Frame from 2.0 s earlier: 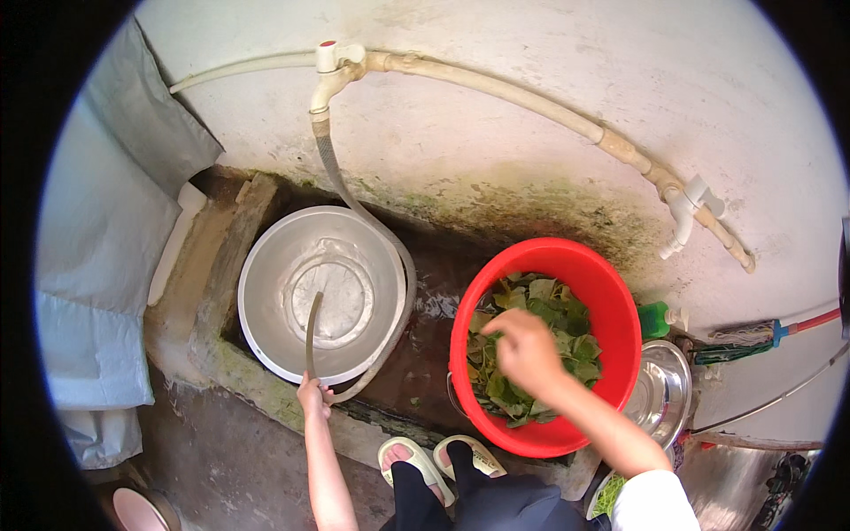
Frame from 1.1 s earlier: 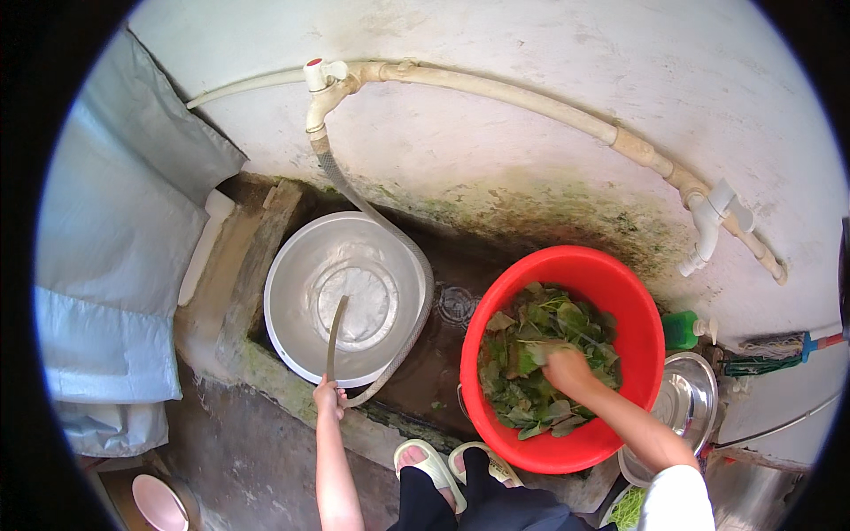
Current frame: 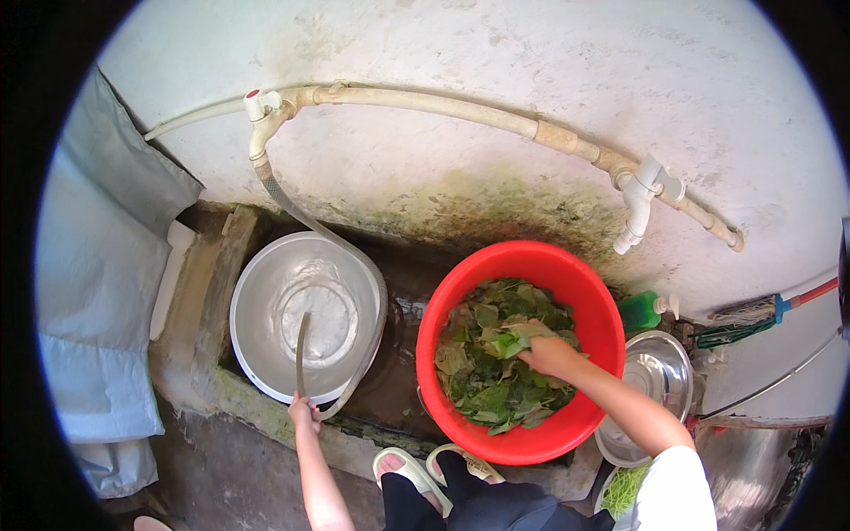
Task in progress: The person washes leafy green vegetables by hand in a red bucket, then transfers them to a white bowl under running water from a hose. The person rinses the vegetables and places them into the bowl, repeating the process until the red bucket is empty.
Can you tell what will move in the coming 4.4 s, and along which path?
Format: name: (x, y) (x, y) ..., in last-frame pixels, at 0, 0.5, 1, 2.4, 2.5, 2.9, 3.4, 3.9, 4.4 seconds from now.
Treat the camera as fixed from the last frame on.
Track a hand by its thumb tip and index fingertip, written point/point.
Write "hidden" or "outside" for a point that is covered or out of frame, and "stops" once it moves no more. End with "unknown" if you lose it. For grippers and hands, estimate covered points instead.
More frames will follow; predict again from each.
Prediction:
grey water hose: (382, 305) (390, 302) (384, 298) (401, 284) (390, 292) (395, 295) (390, 297) (397, 296) (390, 299)
handful of green leaves: (515, 340) (486, 351) (557, 343) (322, 307) stops
right hand: (519, 353)/(512, 331) (501, 359)/(497, 346) (563, 345)/(561, 325) (409, 324)/(413, 303) (463, 332)/(471, 313) (497, 404)/(497, 372) (520, 378)/(506, 331) (482, 355)/(488, 333) (504, 368)/(495, 336)

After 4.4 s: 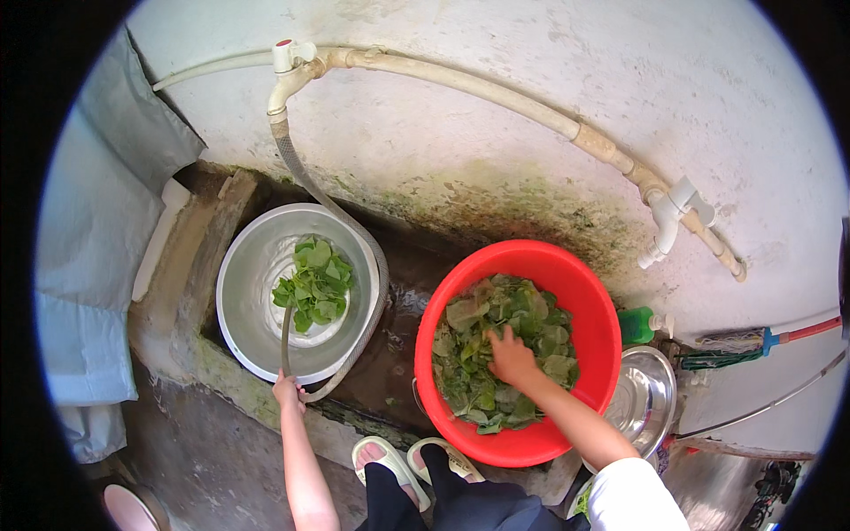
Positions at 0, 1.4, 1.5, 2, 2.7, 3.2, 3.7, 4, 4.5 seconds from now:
handful of green leaves: hidden (497, 334) (523, 330) (448, 275) (310, 311) stops
right hand: (495, 366)/(490, 333) (495, 341)/(502, 332) (517, 338)/(518, 321) (436, 288)/(429, 258) (418, 279)/(398, 266) (486, 343)/(508, 301) (516, 341)/(519, 299) (454, 385)/(460, 330) (490, 364)/(488, 335)

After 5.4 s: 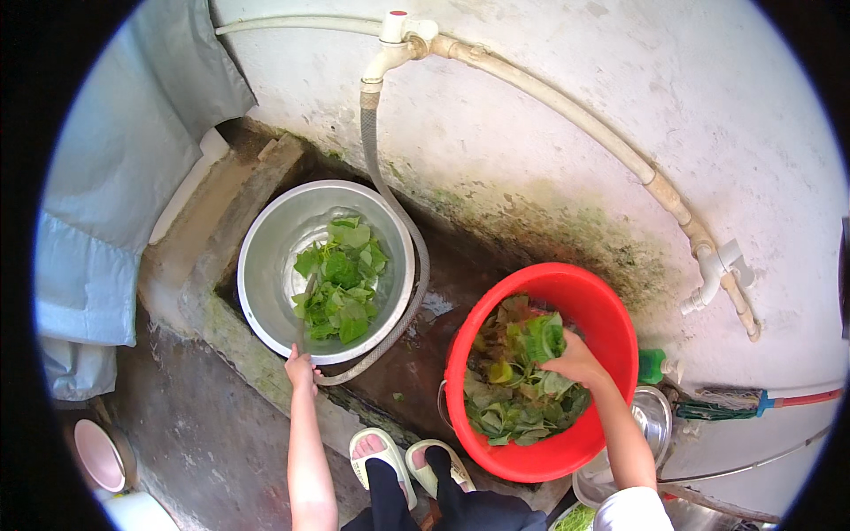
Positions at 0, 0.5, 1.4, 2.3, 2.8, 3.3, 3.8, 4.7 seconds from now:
grey water hose: (424, 267) (427, 269) (428, 266) (435, 254) (431, 272) (401, 282) (416, 280) (419, 280)
handful of green leaves: (539, 345) (520, 345) (606, 348) (336, 274) stops
right hand: (538, 366)/(540, 330) (508, 373)/(515, 347) (619, 335)/(619, 310) (344, 244)/(364, 209) (514, 374)/(533, 318) (462, 398)/(471, 382) (488, 375)/(517, 321) (484, 364)/(512, 322)

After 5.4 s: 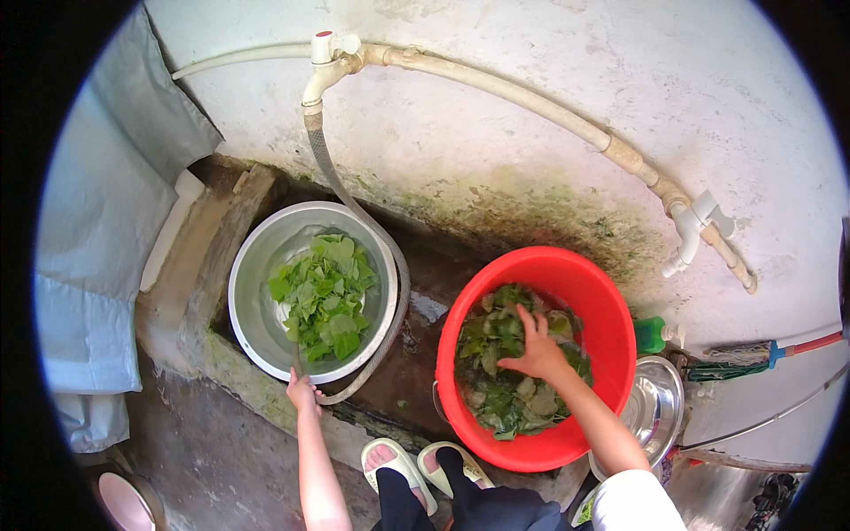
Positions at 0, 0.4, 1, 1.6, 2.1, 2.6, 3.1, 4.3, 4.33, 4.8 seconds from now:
grey water hose: (404, 283) (404, 284) (410, 280) (402, 343) (414, 299) (413, 284) stops
handful of green leaves: hidden (503, 332) (596, 324) (416, 250) (327, 287) stops
right hand: (504, 365)/(522, 305) (499, 350)/(501, 324) (600, 341)/(607, 322) (418, 269)/(395, 238) (397, 268)/(391, 259) (519, 418)/(524, 378) (521, 379)/(525, 367) (514, 352)/(533, 320) (509, 355)/(526, 325) (499, 365)/(508, 344)

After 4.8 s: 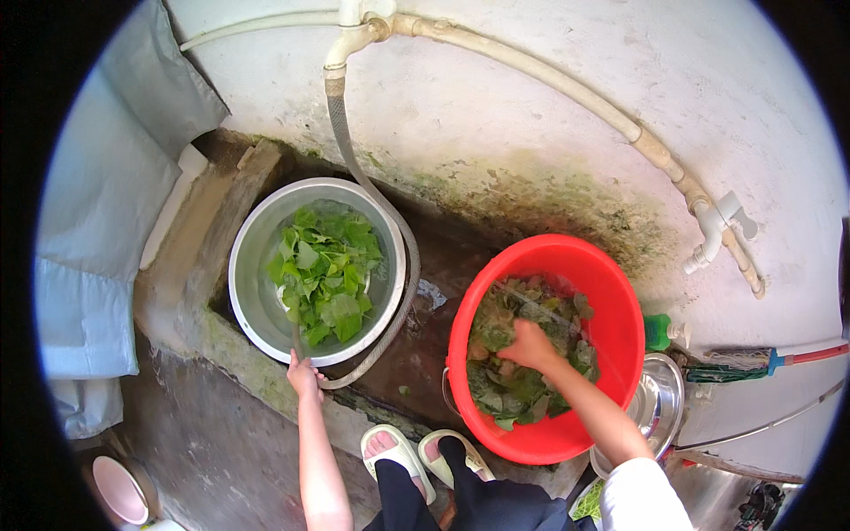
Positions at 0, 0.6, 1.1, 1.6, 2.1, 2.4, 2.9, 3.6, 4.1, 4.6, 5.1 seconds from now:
handful of green leaves: (495, 333) (511, 340) (543, 316) (509, 235) (338, 276) stops
right hand: (504, 353)/(514, 332) (505, 356)/(504, 347) (539, 340)/(549, 311) (509, 280)/(509, 228) (338, 265)/(356, 240) (448, 263)/(440, 262) (529, 367)/(553, 315) (532, 344)/(550, 321) (478, 354)/(492, 337) (516, 365)/(543, 321) (491, 368)/(500, 341)

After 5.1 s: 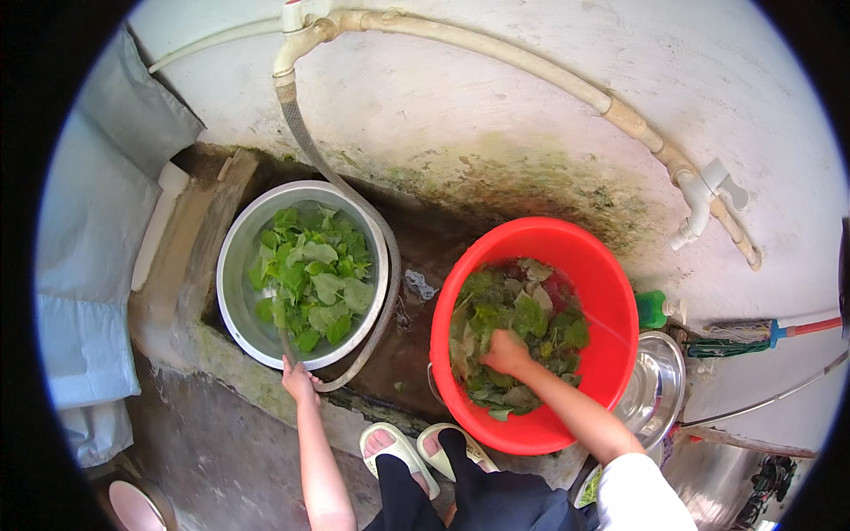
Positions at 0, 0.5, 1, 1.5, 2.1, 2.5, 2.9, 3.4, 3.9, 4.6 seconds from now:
grey water hose: (394, 265) (399, 264) (402, 259) (400, 259) (402, 252) (402, 233) (400, 257) (397, 262) (399, 258) (405, 257)
handful of green leaves: (486, 345) (507, 332) (508, 326) (578, 304) (486, 252) (305, 279) stops
right hand: (482, 358)/(490, 330) (490, 334)/(519, 283) (496, 330)/(505, 322) (580, 330)/(582, 291) (491, 287)/(490, 239) (289, 267)/(313, 223) (487, 243)/(474, 241) (457, 346)/(472, 302) (505, 358)/(503, 338) (507, 350)/(514, 324)

